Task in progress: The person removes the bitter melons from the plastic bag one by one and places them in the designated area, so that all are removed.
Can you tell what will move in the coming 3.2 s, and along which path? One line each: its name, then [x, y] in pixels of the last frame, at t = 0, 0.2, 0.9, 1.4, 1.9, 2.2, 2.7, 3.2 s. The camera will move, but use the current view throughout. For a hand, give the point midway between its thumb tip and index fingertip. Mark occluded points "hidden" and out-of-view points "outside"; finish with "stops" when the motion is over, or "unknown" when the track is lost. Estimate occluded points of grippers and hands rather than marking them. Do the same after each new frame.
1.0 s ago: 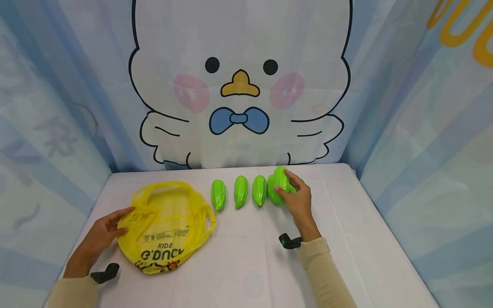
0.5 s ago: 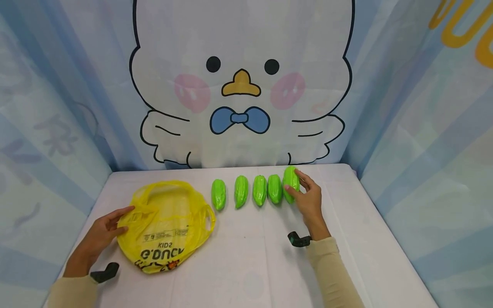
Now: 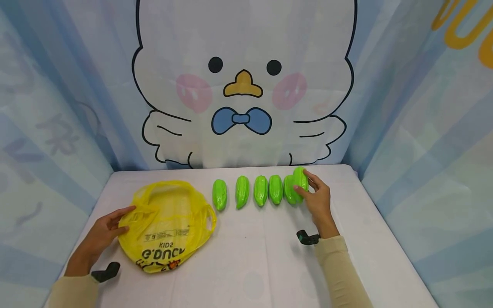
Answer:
green bitter melon: [300, 183] [304, 184] [309, 190] stops
left hand: [139, 215] [138, 215] [139, 215] [139, 215] [139, 215] [138, 216] [139, 212] [131, 202]
right hand: [300, 177] [304, 178] [310, 183] stops

